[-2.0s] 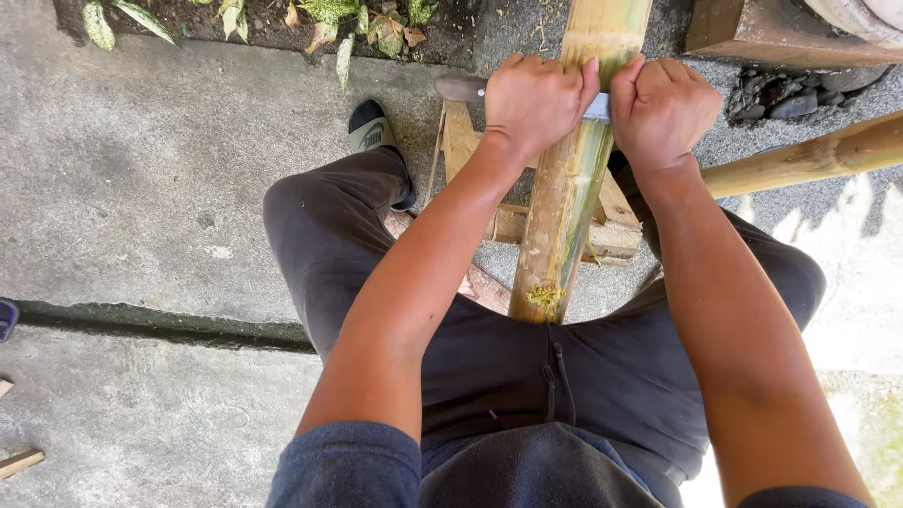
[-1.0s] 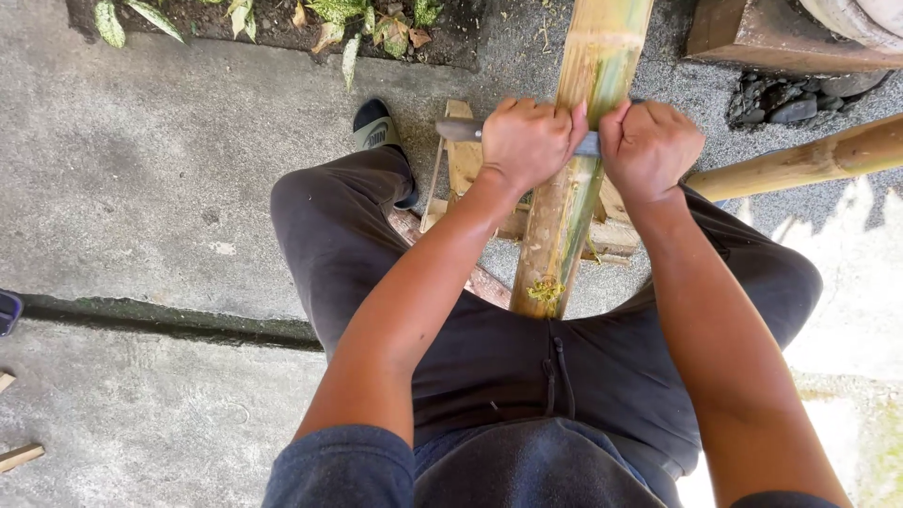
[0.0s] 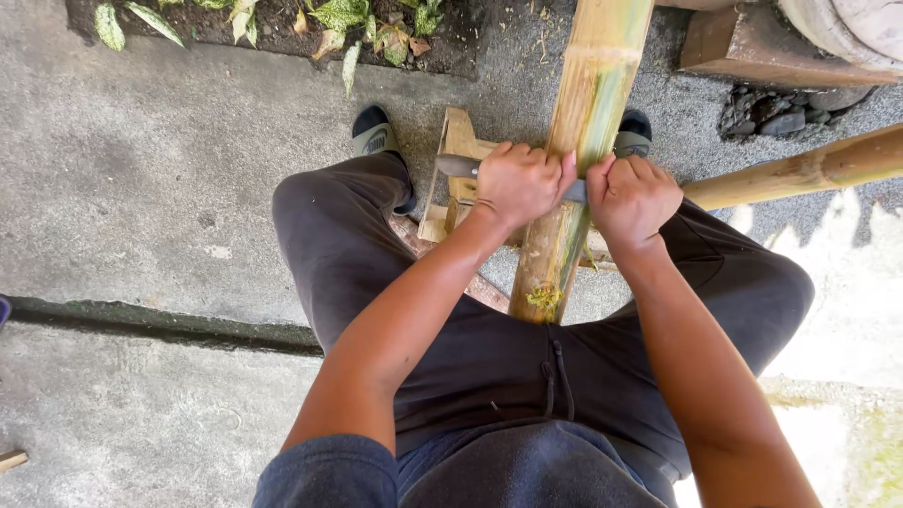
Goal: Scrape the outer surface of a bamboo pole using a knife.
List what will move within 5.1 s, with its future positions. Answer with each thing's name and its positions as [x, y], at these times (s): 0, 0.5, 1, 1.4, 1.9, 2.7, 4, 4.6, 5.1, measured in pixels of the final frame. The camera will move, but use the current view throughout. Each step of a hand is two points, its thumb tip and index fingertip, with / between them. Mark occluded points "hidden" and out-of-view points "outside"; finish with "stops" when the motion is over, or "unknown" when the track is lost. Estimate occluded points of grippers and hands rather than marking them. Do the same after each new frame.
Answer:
knife with steel blade and brown handle: [550, 185] [551, 173] [550, 169] [552, 165] [548, 222] [548, 224] [546, 236] [547, 242] [540, 241]
left hand: [573, 151]/[545, 174] [576, 147]/[545, 172] [575, 144]/[543, 169] [576, 151]/[543, 178] [569, 189]/[539, 208] [566, 192]/[535, 211] [565, 203]/[535, 223] [567, 211]/[535, 231] [560, 215]/[534, 238]
right hand: [610, 152]/[614, 182] [610, 146]/[616, 176] [609, 134]/[614, 165] [612, 143]/[615, 175] [601, 183]/[608, 211] [598, 197]/[602, 223] [599, 198]/[604, 225] [601, 203]/[604, 230] [589, 210]/[598, 234]

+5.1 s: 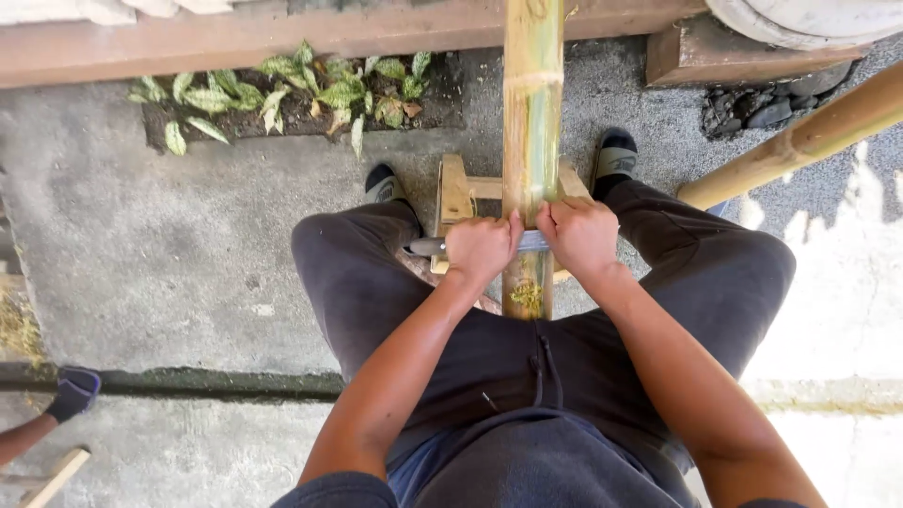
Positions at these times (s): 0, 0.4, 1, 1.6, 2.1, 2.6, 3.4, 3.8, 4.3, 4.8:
knife with steel blade and brown handle: [508, 243] [478, 172] [607, 150] [590, 153] [522, 176] [456, 152] [476, 86] [476, 98] [473, 80] [475, 83]
left hand: [519, 216]/[504, 242] [459, 177]/[481, 222] [584, 209]/[566, 184] [493, 262]/[482, 265] [516, 233]/[526, 226] [449, 156]/[447, 159] [467, 47]/[461, 99] [467, 64]/[462, 111] [460, 39]/[464, 76] [464, 40]/[467, 87]
right hand: [544, 207]/[558, 227] [632, 182]/[630, 184] [588, 197]/[586, 194] [588, 185]/[592, 194] [516, 267]/[522, 234] [492, 103]/[495, 86] [501, 44]/[524, 69] [505, 58]/[533, 84] [506, 35]/[526, 66] [497, 35]/[525, 68]

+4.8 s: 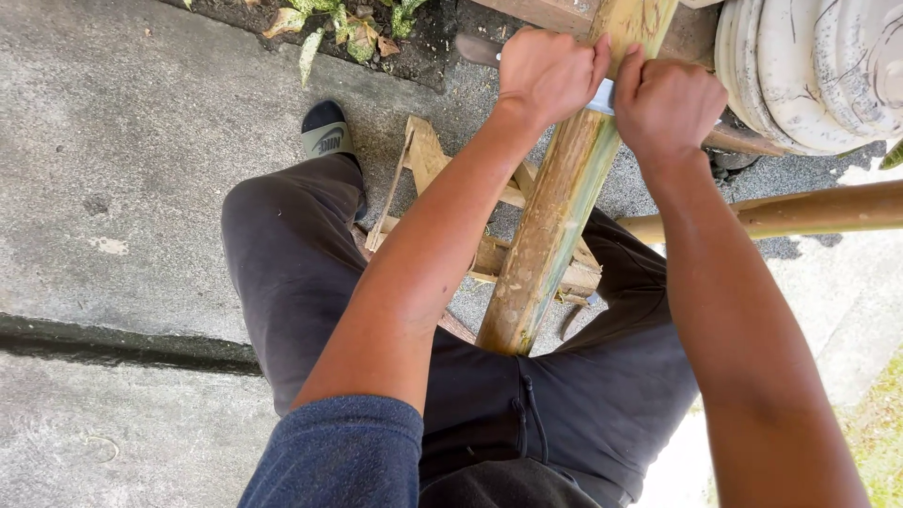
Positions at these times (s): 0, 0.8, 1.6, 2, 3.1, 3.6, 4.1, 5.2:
knife with steel blade and brown handle: [584, 87] [585, 89] [584, 81] [582, 88] [585, 109] [580, 118] [587, 102] [577, 144]
left hand: [607, 38]/[569, 87] [606, 39]/[567, 90] [608, 35]/[572, 73] [607, 38]/[570, 75] [600, 70]/[563, 110] [604, 65]/[560, 110] [606, 64]/[562, 109] [593, 106]/[555, 143]
right hand: [639, 51]/[641, 99] [652, 56]/[653, 94] [654, 62]/[647, 96] [651, 60]/[646, 98] [649, 78]/[647, 115] [652, 84]/[646, 126] [652, 71]/[651, 110] [637, 112]/[640, 151]

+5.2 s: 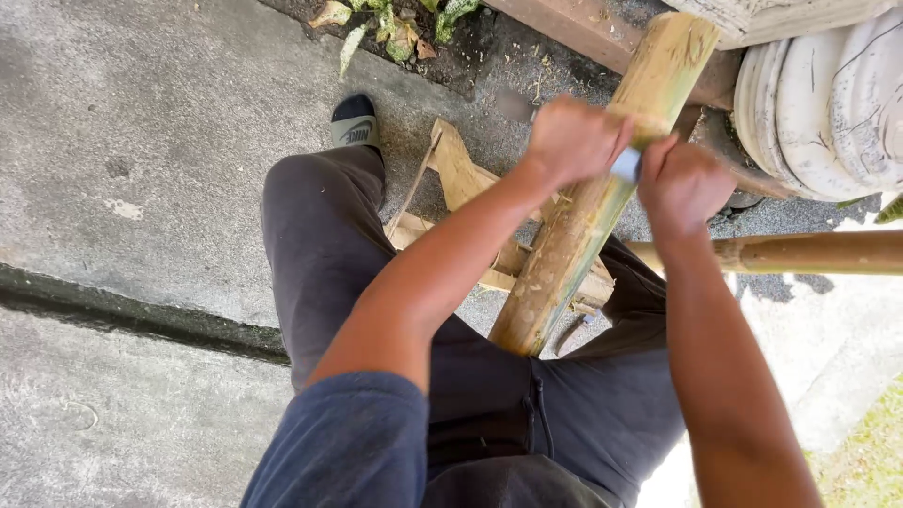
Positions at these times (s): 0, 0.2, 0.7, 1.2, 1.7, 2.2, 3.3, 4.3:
knife with steel blade and brown handle: [610, 155] [628, 112] [632, 114] [627, 117] [619, 130] [612, 133] [586, 191] [612, 132]
left hand: [631, 120]/[588, 151] [655, 69]/[613, 105] [657, 80]/[613, 112] [654, 76]/[610, 110] [644, 88]/[601, 120] [632, 95]/[589, 126] [602, 156]/[570, 182] [635, 97]/[592, 131]
right hand: [671, 132]/[667, 169] [695, 92]/[681, 131] [699, 94]/[686, 134] [695, 95]/[679, 139] [683, 111]/[671, 149] [674, 113]/[662, 151] [639, 169]/[637, 199] [675, 113]/[665, 150]

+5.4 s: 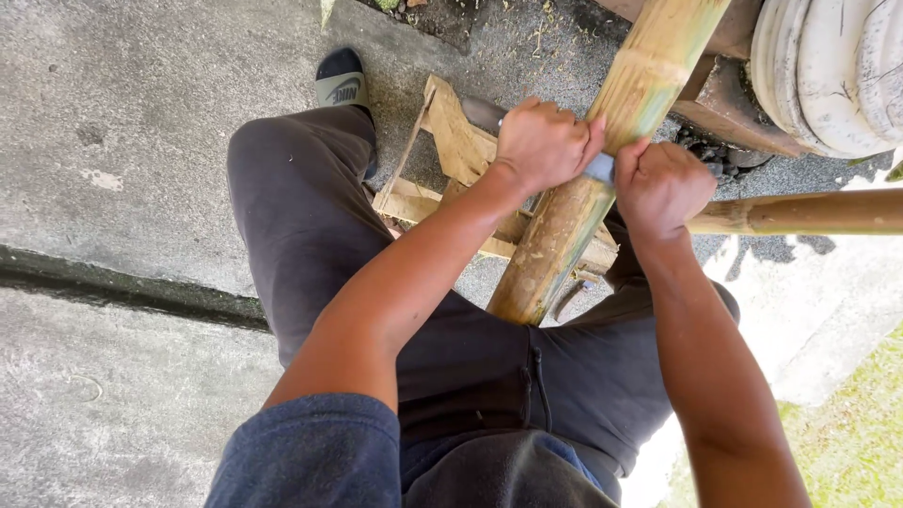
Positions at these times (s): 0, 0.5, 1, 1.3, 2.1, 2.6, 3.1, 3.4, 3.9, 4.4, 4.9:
knife with steel blade and brown handle: [583, 159] [556, 220] [596, 126] [617, 85] [535, 274] [591, 147] [559, 228] [528, 300] [611, 144] [562, 260] [603, 187]
left hand: [602, 121]/[564, 155] [573, 191]/[538, 211] [621, 89]/[576, 122] [643, 38]/[600, 74] [554, 245]/[525, 262] [617, 113]/[579, 140] [578, 200]/[545, 218] [548, 272]/[519, 287] [644, 110]/[600, 133] [582, 235]/[550, 251] [631, 166]/[588, 184]
right hand: [644, 134]/[644, 169] [610, 203]/[611, 236] [658, 104]/[655, 136] [693, 63]/[681, 102] [582, 262]/[586, 293] [655, 136]/[649, 166] [612, 211]/[611, 239] [576, 284]/[580, 310] [680, 135]/[669, 162] [613, 245]/[616, 271] [652, 182]/[648, 213]

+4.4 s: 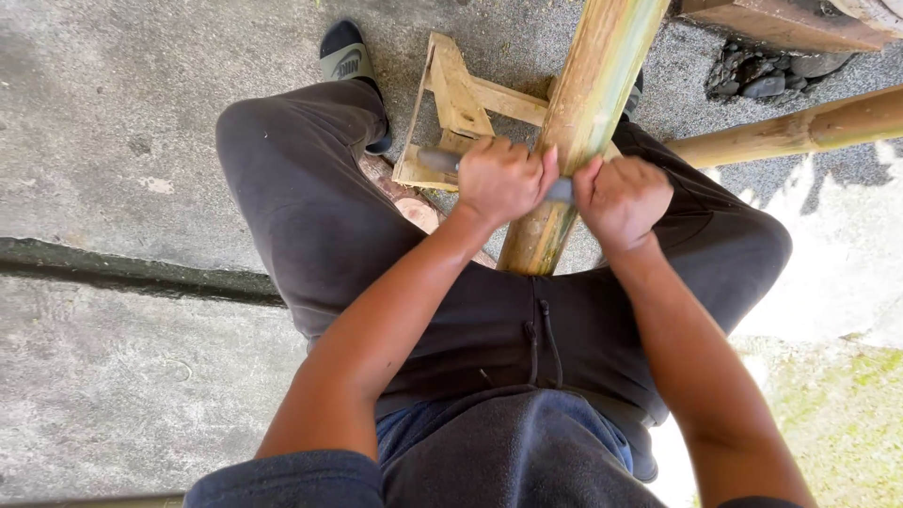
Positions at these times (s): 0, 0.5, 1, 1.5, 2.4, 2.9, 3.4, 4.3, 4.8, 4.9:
knife with steel blade and brown handle: [539, 183] [576, 92] [542, 220] [548, 61] [739, 97] [672, 143] [640, 97] [617, 170] stops
left hand: [554, 151]/[526, 175] [597, 58]/[558, 91] [563, 185]/[530, 209] [543, 76]/[541, 117] [661, 186]/[653, 174] unknown
right hand: [595, 158]/[602, 187] [635, 75]/[636, 115] [596, 198]/[607, 223] [698, 175]/[695, 177] [682, 161]/[678, 171] [675, 135]/[647, 168] [667, 137]/[639, 162] [605, 159]/[619, 183] [589, 188]/[633, 179] [588, 187]/[629, 186]

